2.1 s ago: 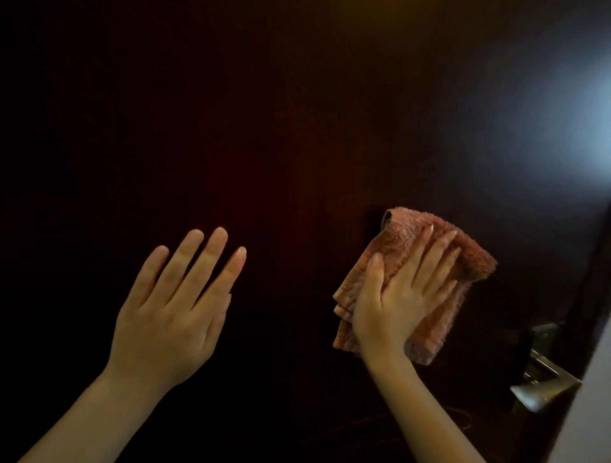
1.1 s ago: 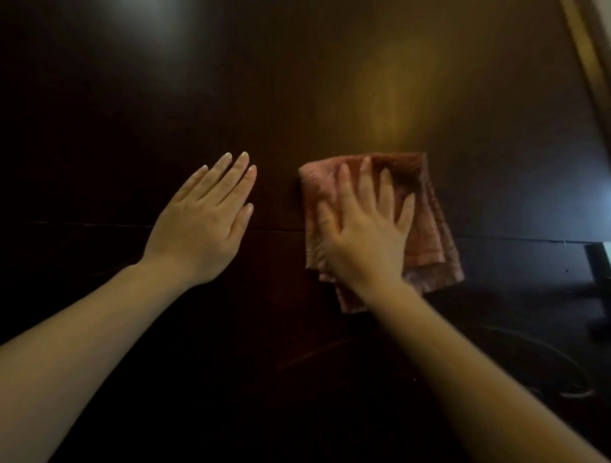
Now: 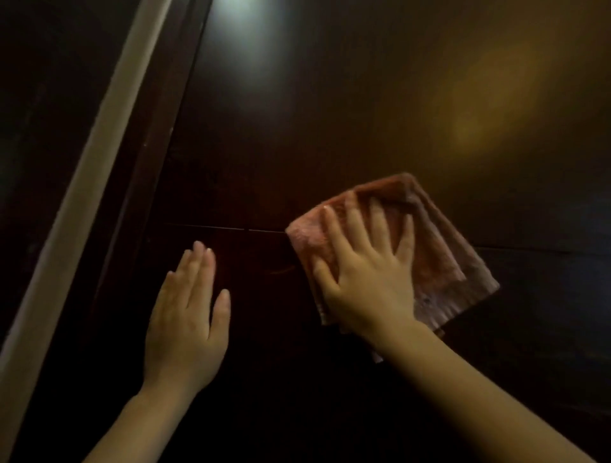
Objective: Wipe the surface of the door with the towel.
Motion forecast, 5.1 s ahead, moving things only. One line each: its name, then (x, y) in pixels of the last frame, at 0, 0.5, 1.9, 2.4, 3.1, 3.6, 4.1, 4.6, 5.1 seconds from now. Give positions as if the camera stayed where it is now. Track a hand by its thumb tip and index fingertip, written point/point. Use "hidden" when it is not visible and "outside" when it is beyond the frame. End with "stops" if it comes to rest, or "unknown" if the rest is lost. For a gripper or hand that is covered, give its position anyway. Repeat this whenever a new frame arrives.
pink towel: (387, 258) (296, 284) (291, 259) (272, 372) (242, 337) (300, 370) (352, 405) (460, 422) (504, 412)
left hand: (224, 288)/(201, 245) (196, 303)/(172, 256) (192, 302)/(176, 255) (187, 305)/(183, 255) (163, 296)/(175, 257) (202, 312)/(187, 261) (215, 314)/(190, 266) (346, 334)/(334, 286) (355, 342)/(335, 287)
right hand: (316, 250)/(325, 199) (243, 314)/(233, 272) (229, 264)/(236, 215) (219, 400)/(209, 353) (192, 362)/(189, 308) (243, 387)/(250, 322) (274, 406)/(298, 335) (389, 434)/(393, 354) (427, 360)/(473, 318)

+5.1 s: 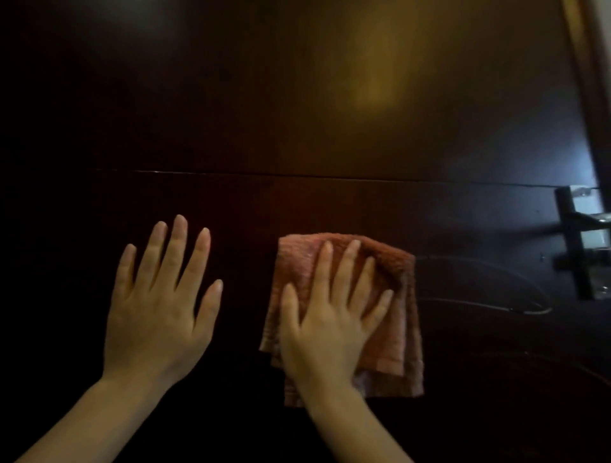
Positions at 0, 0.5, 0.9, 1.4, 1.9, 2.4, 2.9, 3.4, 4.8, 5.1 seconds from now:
pink towel: (346, 315) (371, 296) (367, 296) (394, 283) (457, 254) (472, 273) (533, 308) (478, 317) (564, 381) outside
left hand: (217, 279)/(196, 229) (217, 280)/(195, 229) (217, 280)/(195, 227) (216, 278)/(193, 229) (219, 281)/(196, 230) (335, 267)/(322, 230) (361, 274)/(348, 226) (361, 275)/(348, 227) (431, 355)/(426, 309) (434, 355)/(426, 308)
right hand: (287, 285)/(328, 243) (313, 298)/(327, 241) (312, 297)/(326, 236) (337, 264)/(366, 213) (408, 233)/(432, 190) (431, 237)/(474, 212) (503, 272)/(543, 255) (437, 298)/(461, 249) (529, 347)/(565, 316) (597, 385)/outside

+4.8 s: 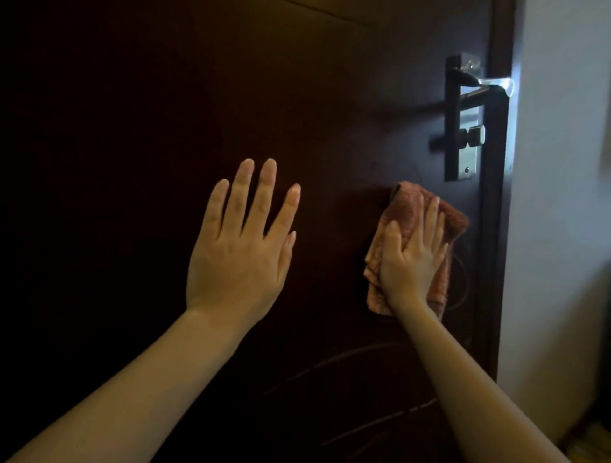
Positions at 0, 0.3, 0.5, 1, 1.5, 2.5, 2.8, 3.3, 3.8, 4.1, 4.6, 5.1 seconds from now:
pink towel: (415, 250) (453, 281) (443, 291) (322, 327) (307, 310) (106, 380) outside outside outside outside (241, 432) (270, 415)
left hand: (290, 231)/(287, 180) (291, 230)/(287, 178) (291, 233)/(287, 179) (289, 239)/(285, 186) (34, 283)/(42, 210) outside outside outside outside outside outside (137, 433)/(113, 375)
right hand: (392, 222)/(428, 191) (442, 254)/(472, 241) (436, 260)/(468, 254) (285, 298)/(339, 257) (265, 278)/(321, 237) (19, 444)/outside outside outside outside outside (186, 454)/(194, 390) (224, 445)/(222, 381)

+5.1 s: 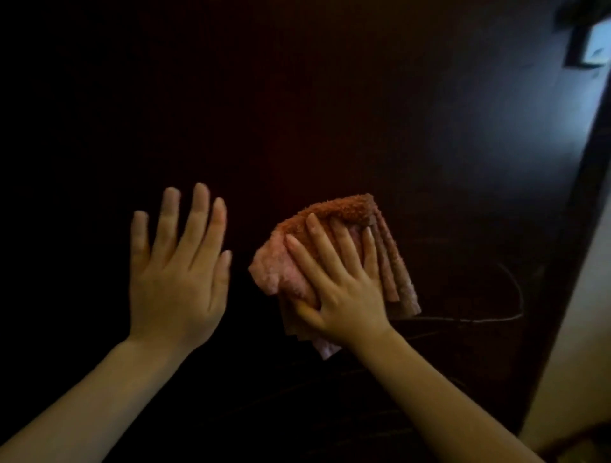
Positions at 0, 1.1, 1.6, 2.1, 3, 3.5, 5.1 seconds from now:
pink towel: (334, 269) (488, 292) (458, 304) (428, 317) (333, 375) (369, 388) hidden
left hand: (226, 243)/(207, 193) (370, 261)/(378, 219) (367, 260)/(377, 217) (355, 272)/(370, 234) (291, 326)/(304, 291) (305, 350)/(315, 313) (284, 388)/(302, 352)
right hand: (290, 287)/(294, 230) (477, 266)/(521, 254) unknown

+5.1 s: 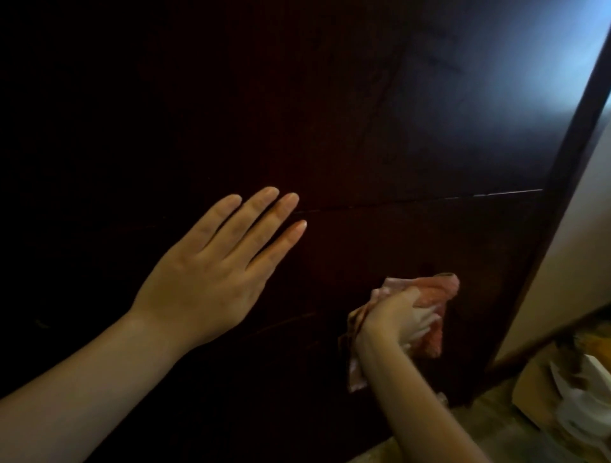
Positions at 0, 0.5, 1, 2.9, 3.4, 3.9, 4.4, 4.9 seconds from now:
pink towel: hidden (308, 309) (194, 301) outside outside outside (137, 422) (130, 325)
left hand: (266, 258)/(290, 210) (231, 266)/(243, 206) (187, 350)/(191, 279) outside unknown

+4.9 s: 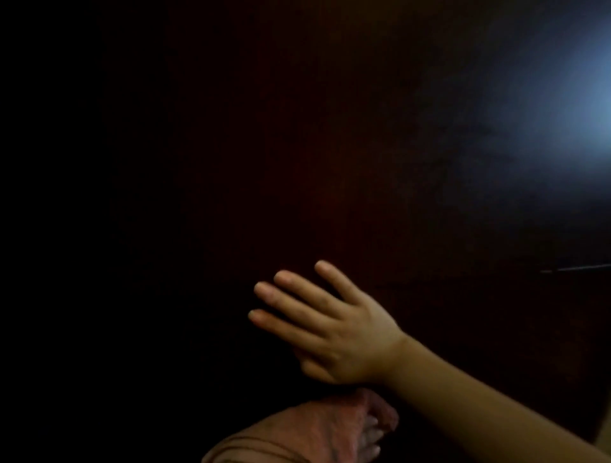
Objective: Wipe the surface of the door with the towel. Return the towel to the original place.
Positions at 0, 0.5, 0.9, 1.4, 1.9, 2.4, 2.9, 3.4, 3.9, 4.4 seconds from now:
pink towel: (208, 386) (224, 249) (274, 7) outside hidden hidden hidden hidden hidden outside
right hand: (290, 337)/(253, 295) (315, 262)/(293, 203) (213, 33)/outside outside unknown

